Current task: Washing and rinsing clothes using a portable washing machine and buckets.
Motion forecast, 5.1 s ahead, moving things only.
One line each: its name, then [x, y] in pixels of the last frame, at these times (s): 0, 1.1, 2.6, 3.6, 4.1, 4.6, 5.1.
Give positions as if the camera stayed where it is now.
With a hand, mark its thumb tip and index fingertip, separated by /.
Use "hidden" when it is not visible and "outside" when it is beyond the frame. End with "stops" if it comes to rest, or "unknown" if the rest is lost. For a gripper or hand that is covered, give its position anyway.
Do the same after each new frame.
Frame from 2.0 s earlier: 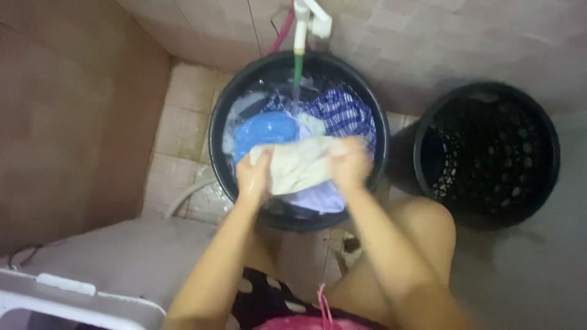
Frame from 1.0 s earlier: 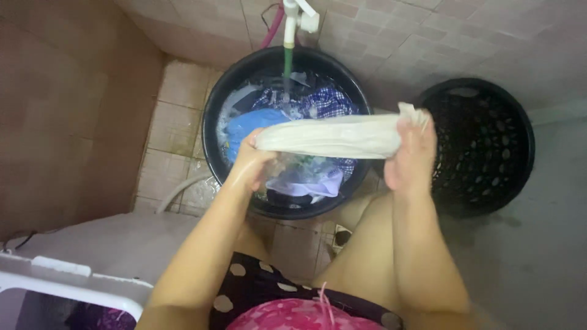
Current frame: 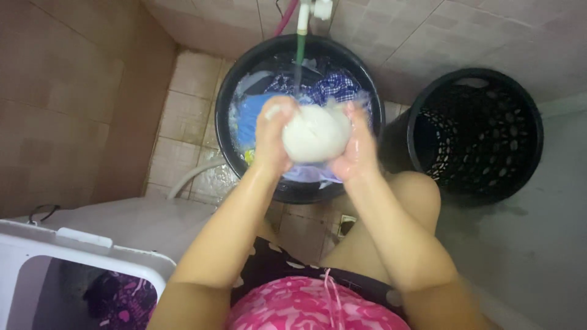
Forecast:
white garment: [314, 133] [396, 143] [419, 146] stops
blue garment with yellow print: [251, 117] [251, 117] [280, 136] [302, 132] [291, 123] [304, 116] [302, 128]
left hand: [289, 113]/[294, 107] [293, 158]/[278, 144] [251, 129]/[259, 131] [279, 156]/[275, 139] [276, 99]/[274, 107] [276, 115]/[264, 114] [282, 150]/[276, 136]
right hand: [351, 106]/[332, 112] [401, 147]/[409, 135] [292, 143]/[292, 129] [317, 152]/[309, 139] [289, 136]/[288, 110] [333, 106]/[342, 96] [319, 148]/[315, 141]

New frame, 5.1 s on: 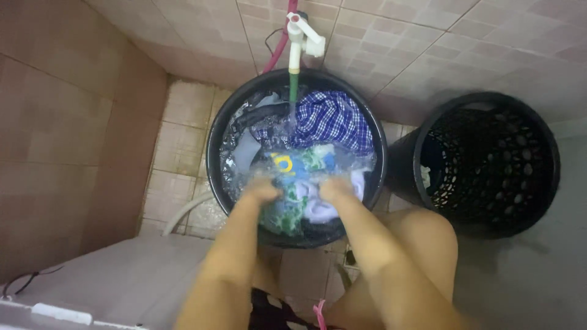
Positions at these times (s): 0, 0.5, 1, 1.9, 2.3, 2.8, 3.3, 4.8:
blue garment with yellow print: [301, 165] [286, 167] [307, 158] [279, 176] [306, 168] [368, 161] [310, 173] [317, 201]
left hand: [281, 190]/[275, 174] [279, 146]/[290, 149] [289, 189]/[265, 162] [284, 168]/[291, 145] [291, 205]/[277, 169] [293, 179]/[294, 153] [266, 186]/[292, 160] [320, 180]/[319, 177]
right hand: [320, 185]/[316, 177] [259, 230]/[268, 207] [325, 169]/[328, 156] [286, 183]/[298, 168] [325, 181]/[323, 168] [431, 177]/[452, 171] [363, 169]/[331, 159] [325, 250]/[328, 240]

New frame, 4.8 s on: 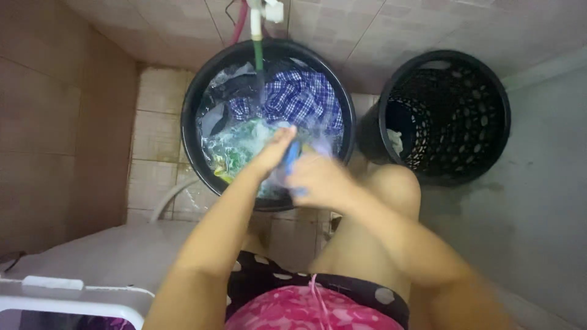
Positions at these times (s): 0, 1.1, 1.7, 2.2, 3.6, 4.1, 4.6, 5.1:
blue garment with yellow print: [293, 163] [397, 128] stops
green floral garment: [243, 148] [263, 146] [282, 144] [280, 153] [285, 147] [264, 168] [424, 120] [416, 122]
lavender garment: [321, 147] [321, 147] [321, 147] [321, 147] [321, 147] [321, 147] [321, 147] [281, 161]
left hand: [293, 141]/[293, 141] [248, 136]/[244, 136] [262, 152]/[246, 146] [279, 175]/[259, 142] [281, 146]/[275, 129] [266, 125]/[274, 127] [272, 171]/[257, 154] [260, 155]/[255, 145]
right hand: [299, 199]/[301, 189] [276, 156]/[272, 142] [310, 135]/[316, 123] [294, 161]/[291, 147] [312, 110]/[280, 122] [255, 195]/[252, 187] [425, 109]/[447, 105] [299, 146]/[297, 138]

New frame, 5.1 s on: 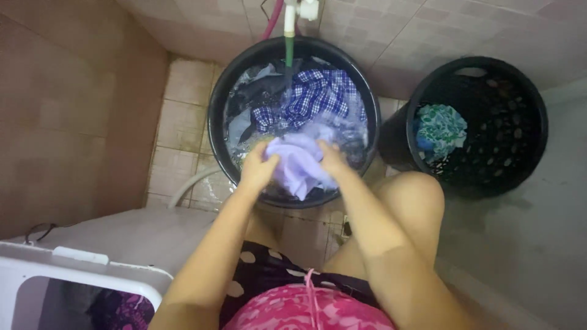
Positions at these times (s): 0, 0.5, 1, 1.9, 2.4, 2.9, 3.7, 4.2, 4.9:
lavender garment: [298, 163] [291, 161] [293, 155] [327, 155] [305, 147] [300, 188] [443, 141] stops
yellow and white garment: [257, 148] [257, 148] [257, 148] [257, 148] [257, 148] [257, 148] [263, 161] [292, 159] [290, 153]
left hand: [279, 157]/[275, 146] [286, 146]/[292, 141] [291, 194]/[283, 161] [313, 170]/[311, 142] [306, 123]/[316, 128] [316, 139]/[324, 145] [303, 158]/[304, 159] [271, 153]/[271, 148] [292, 185]/[275, 164]
right hand: [317, 150]/[315, 142] [284, 169]/[285, 157] [304, 178]/[304, 157] [350, 128]/[315, 134] [300, 174]/[307, 155] [289, 197]/[289, 195] [403, 117]/[413, 109] [304, 162]/[315, 149] [315, 157]/[321, 150]

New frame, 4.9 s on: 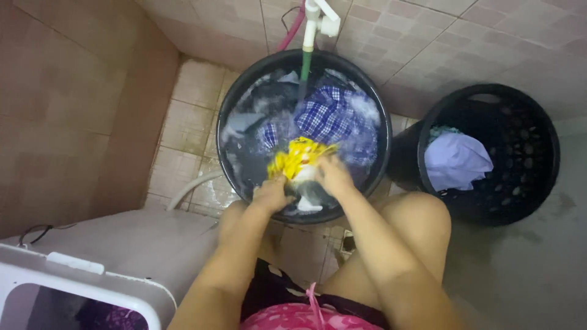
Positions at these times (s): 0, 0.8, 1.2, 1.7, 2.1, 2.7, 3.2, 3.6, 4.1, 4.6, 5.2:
yellow and white garment: [299, 160] [313, 180] [300, 179] [313, 214] [488, 132] [470, 134] stops
blue plaid garment: [332, 117] [332, 117] [332, 117] [332, 117] [332, 117] [318, 132] [298, 159] [304, 154] [321, 156] [319, 175] [304, 187]
left hand: [298, 192]/[282, 170] [329, 184]/[319, 156] [287, 138]/[303, 136] [316, 178]/[324, 186] [305, 165]/[298, 155] [281, 162]/[287, 163] [293, 123]/[311, 131] [299, 173]/[286, 156] [312, 181]/[292, 145] [330, 176]/[316, 139] [309, 171]/[314, 177]
right hand: [323, 165]/[328, 159] [346, 136]/[314, 143] [326, 141]/[327, 146] [310, 200]/[312, 194] [476, 125]/[501, 116] [311, 172]/[317, 148] [289, 182]/[296, 170] [318, 160]/[326, 140] [339, 156]/[337, 143] [338, 129]/[318, 138] [299, 194]/[306, 192]

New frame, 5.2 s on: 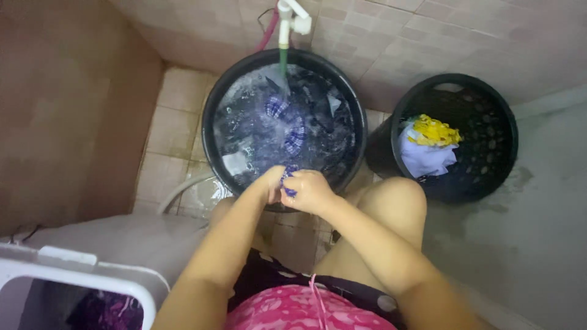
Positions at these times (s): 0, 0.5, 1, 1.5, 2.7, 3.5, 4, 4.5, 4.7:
blue plaid garment: [289, 182] [465, 121] [429, 135] [429, 135] [429, 135] [429, 135] [429, 135] hidden hidden
blue plaid garment: [286, 124] [286, 124] [290, 132] [271, 165] [292, 126] [267, 160] [314, 141] [446, 126] [446, 126]
left hand: [294, 169]/[300, 174] [303, 157]/[298, 142] [306, 186]/[306, 175] [277, 141]/[279, 141] [271, 133]/[269, 127] [295, 126]/[305, 134] [311, 136]/[316, 125] [297, 183]/[290, 173] [290, 170]/[281, 163]
right hand: [285, 189]/[291, 187] [476, 114]/[505, 107] [293, 155]/[297, 128] [270, 175]/[269, 164] [339, 117]/[325, 116] [267, 185]/[269, 181] [318, 167]/[327, 157] [373, 114]/[390, 85] [315, 136]/[334, 99]

